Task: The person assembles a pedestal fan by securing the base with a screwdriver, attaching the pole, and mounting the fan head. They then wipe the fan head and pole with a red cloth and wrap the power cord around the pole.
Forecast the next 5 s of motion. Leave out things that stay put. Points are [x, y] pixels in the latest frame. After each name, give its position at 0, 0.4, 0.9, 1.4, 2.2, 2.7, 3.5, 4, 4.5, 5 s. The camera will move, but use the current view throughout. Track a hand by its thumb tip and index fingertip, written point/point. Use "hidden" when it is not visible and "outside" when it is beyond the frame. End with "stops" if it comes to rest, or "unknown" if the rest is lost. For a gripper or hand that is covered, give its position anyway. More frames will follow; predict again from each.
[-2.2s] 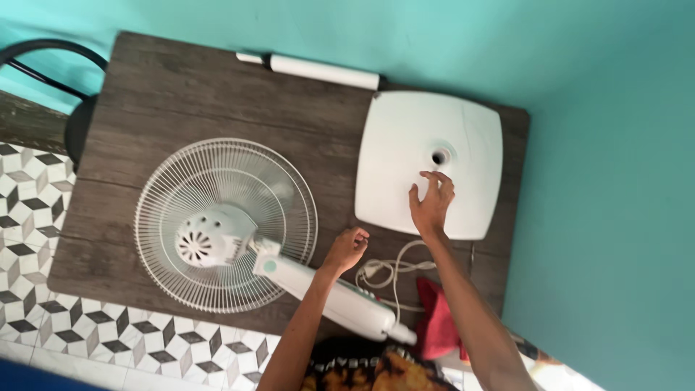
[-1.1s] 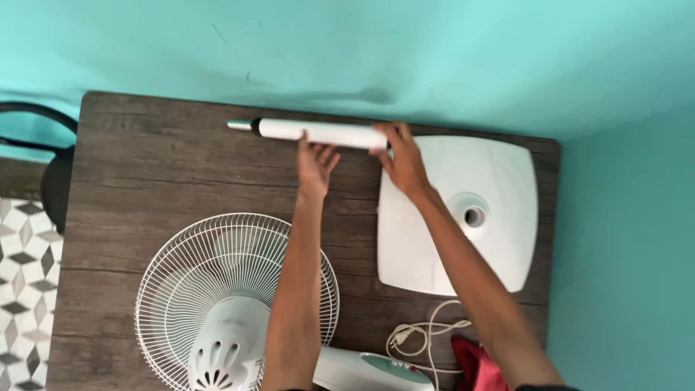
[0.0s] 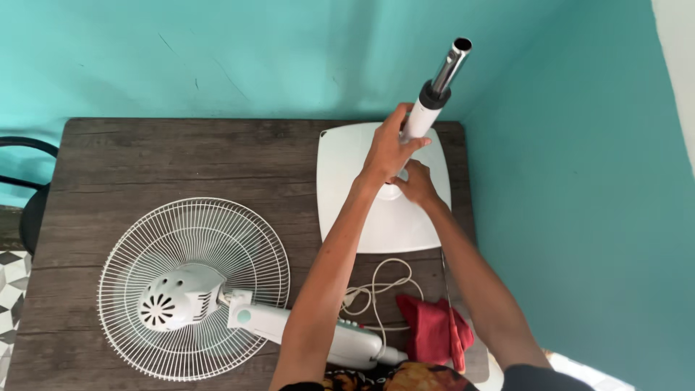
white fan pole with chrome tip: [420, 119] [412, 130] [410, 124] [434, 123] [416, 139] [411, 142] [410, 148] [410, 148] [410, 127] [433, 114]
red cloth: [434, 329] [434, 329] [434, 329] [434, 329] [434, 329] [431, 322] [410, 182] [364, 192] [369, 167] [382, 185]
left hand: [432, 142]/[418, 111] [423, 154]/[409, 117] [422, 145]/[407, 119] [458, 122]/[439, 118] [436, 139]/[423, 122] [424, 161]/[410, 134] [390, 185]/[376, 175] [368, 176]/[356, 175] [378, 144]/[387, 133] [420, 141]/[411, 129]
right hand: [389, 180]/[398, 163] [387, 184]/[396, 160] [390, 156]/[387, 132] [384, 162]/[395, 149] [381, 174]/[401, 156] [419, 322]/[426, 301] [432, 177]/[419, 167] [406, 167]/[414, 157] [420, 147]/[404, 135] [401, 160]/[412, 137]

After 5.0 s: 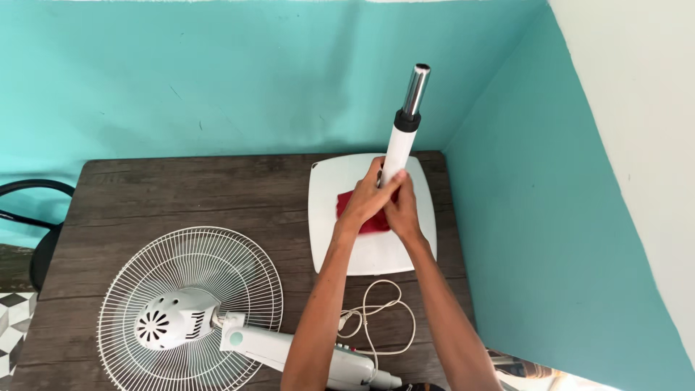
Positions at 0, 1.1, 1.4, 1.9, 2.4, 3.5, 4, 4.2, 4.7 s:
white fan pole with chrome tip: [400, 147] [404, 201] [402, 231] [384, 206] [406, 216] [383, 212] [406, 228] [390, 201] [391, 210]
red cloth: [364, 214] [372, 300] [422, 253] [370, 307] [426, 264] [392, 316] [421, 268] [405, 288] [411, 318]
left hand: [395, 172]/[389, 163] [394, 209]/[393, 196] [389, 246]/[394, 231] [375, 214]/[376, 210] [394, 230]/[401, 219] [365, 214]/[383, 208] [393, 227]/[397, 223] [394, 216]/[396, 205] [396, 199]/[390, 199]
right hand: [382, 191]/[391, 170] [389, 257]/[413, 230] [449, 177]/[467, 157] [375, 293]/[392, 263] [432, 186]/[446, 163] [387, 253]/[404, 221] [438, 191]/[452, 163] [407, 215]/[419, 187] [437, 302]/[433, 277]

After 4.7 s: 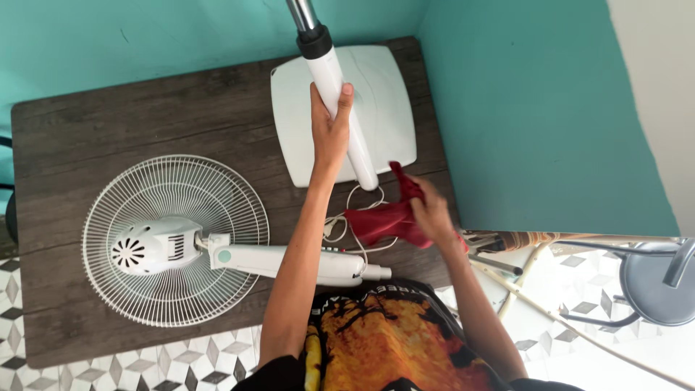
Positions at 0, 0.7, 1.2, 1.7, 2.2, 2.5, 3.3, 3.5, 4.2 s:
white fan pole with chrome tip: [331, 92] [347, 15] [336, 2] [339, 35] [336, 33] [340, 34] [294, 80] [294, 85] [298, 91]
white square fan base: [347, 115] [347, 115] [347, 115] [347, 115] [347, 115] [344, 115] [322, 144] [314, 142] [309, 139]
red cloth: [391, 217] [405, 233] stops
left hand: [347, 86]/[345, 91] [370, 32]/[351, 14] [363, 25]/[345, 9] [358, 55]/[342, 27] [359, 66]/[355, 46] [366, 65]/[359, 39] [330, 97]/[324, 85] [330, 100]/[319, 87] [328, 110]/[314, 92]
right hand: [417, 198]/[411, 174] [343, 106]/[353, 71] [337, 92]/[339, 73] [342, 96]/[344, 71] [395, 113]/[422, 105] [398, 128]/[419, 111] [381, 151]/[393, 130] [345, 143]/[348, 108] [318, 132]/[327, 106]

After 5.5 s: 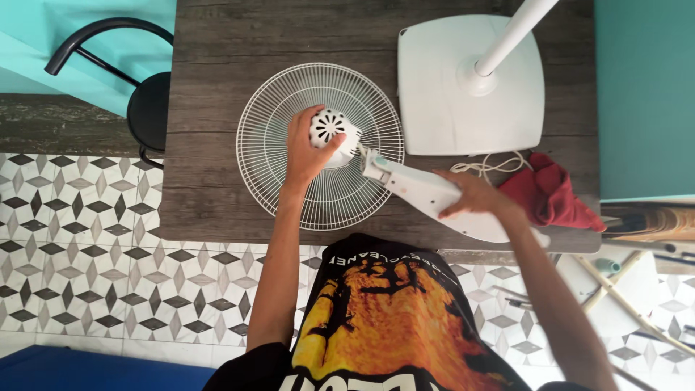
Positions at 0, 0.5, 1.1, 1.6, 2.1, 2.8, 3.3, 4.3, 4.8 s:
white fan head with grille: [331, 143] [329, 139] [332, 136] [334, 144] [339, 118] outside outside [382, 3] outside
left hand: [345, 138]/[323, 108] [346, 135]/[330, 111] [331, 137]/[312, 115] [259, 181]/[254, 191] [233, 154]/[253, 156] [47, 51]/[111, 13] [158, 38]/[219, 47] outside outside
right hand: [441, 220]/[432, 170] [432, 198]/[428, 176] [386, 190]/[413, 157] [400, 191]/[415, 163] [398, 183]/[422, 155] [343, 95]/[370, 65] [370, 101]/[384, 71] [348, 113]/[353, 88] [361, 105]/[371, 86]

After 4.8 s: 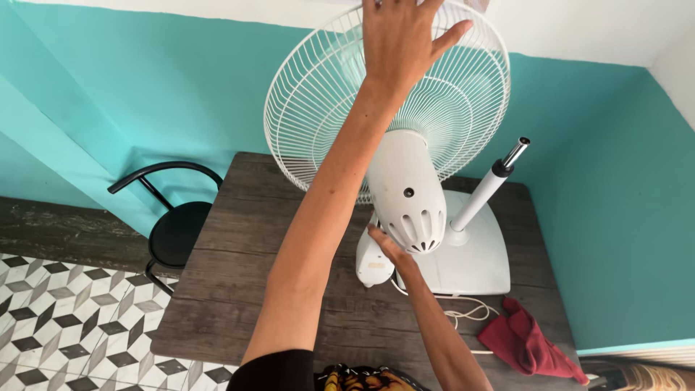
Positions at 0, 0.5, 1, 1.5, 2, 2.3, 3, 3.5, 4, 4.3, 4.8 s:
white fan head with grille: [399, 157] [393, 152] [400, 155] [399, 164] [394, 156] [379, 157] [380, 159] [371, 156] [372, 164] [378, 154] [381, 153]
red cloth: [527, 342] [527, 342] [527, 342] [527, 342] [527, 342] [527, 342] [492, 281] [427, 191] [385, 175] [422, 229] [383, 295]
left hand: [468, 18]/outside [449, 22]/outside [397, 236]/[370, 198] [432, 244]/[379, 218] [426, 242]/[361, 204] [407, 230]/[346, 205] [410, 228]/[343, 201] [406, 233]/[335, 200] [407, 235]/[343, 205] [403, 229]/[340, 204] [405, 228]/[341, 205]
right hand: [369, 229]/[377, 217] [366, 233]/[376, 220] [370, 232]/[382, 220] [371, 233]/[382, 213] [371, 256]/[378, 222] [463, 287]/[486, 278] [498, 288]/[506, 272] [440, 183]/[419, 159] [388, 146]/[370, 143] [419, 216]/[422, 200] [390, 246]/[395, 237]

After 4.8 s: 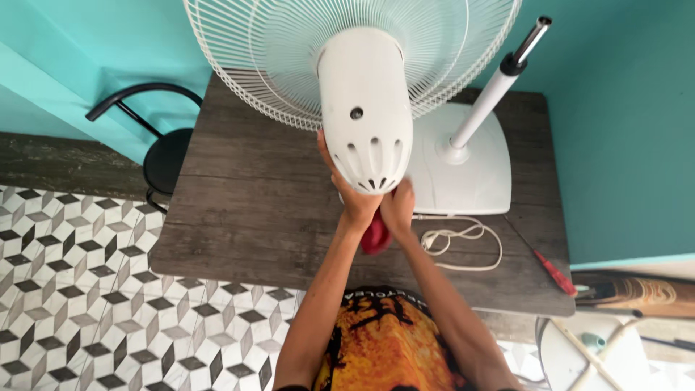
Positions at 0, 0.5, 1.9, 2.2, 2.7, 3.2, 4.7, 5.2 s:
white fan head with grille: [363, 71] [370, 82] [405, 101] [393, 105] [404, 92] [416, 80] [391, 93] [386, 105]
red cloth: [376, 232] [386, 205] [477, 183] [488, 168] [489, 172] [383, 242] [394, 103] [335, 214]
left hand: [395, 161]/[318, 136] [399, 158]/[324, 131] [376, 179]/[367, 148] [376, 165]/[386, 145] [400, 144]/[389, 120] [408, 137]/[400, 121] [390, 142]/[392, 139] [392, 159]/[385, 148]
right hand: [385, 181]/[391, 172] [378, 206]/[401, 200] [434, 183]/[466, 105] [451, 189]/[456, 103] [509, 161]/[533, 146] [357, 230]/[364, 216] [395, 129]/[406, 105] [320, 44]/outside

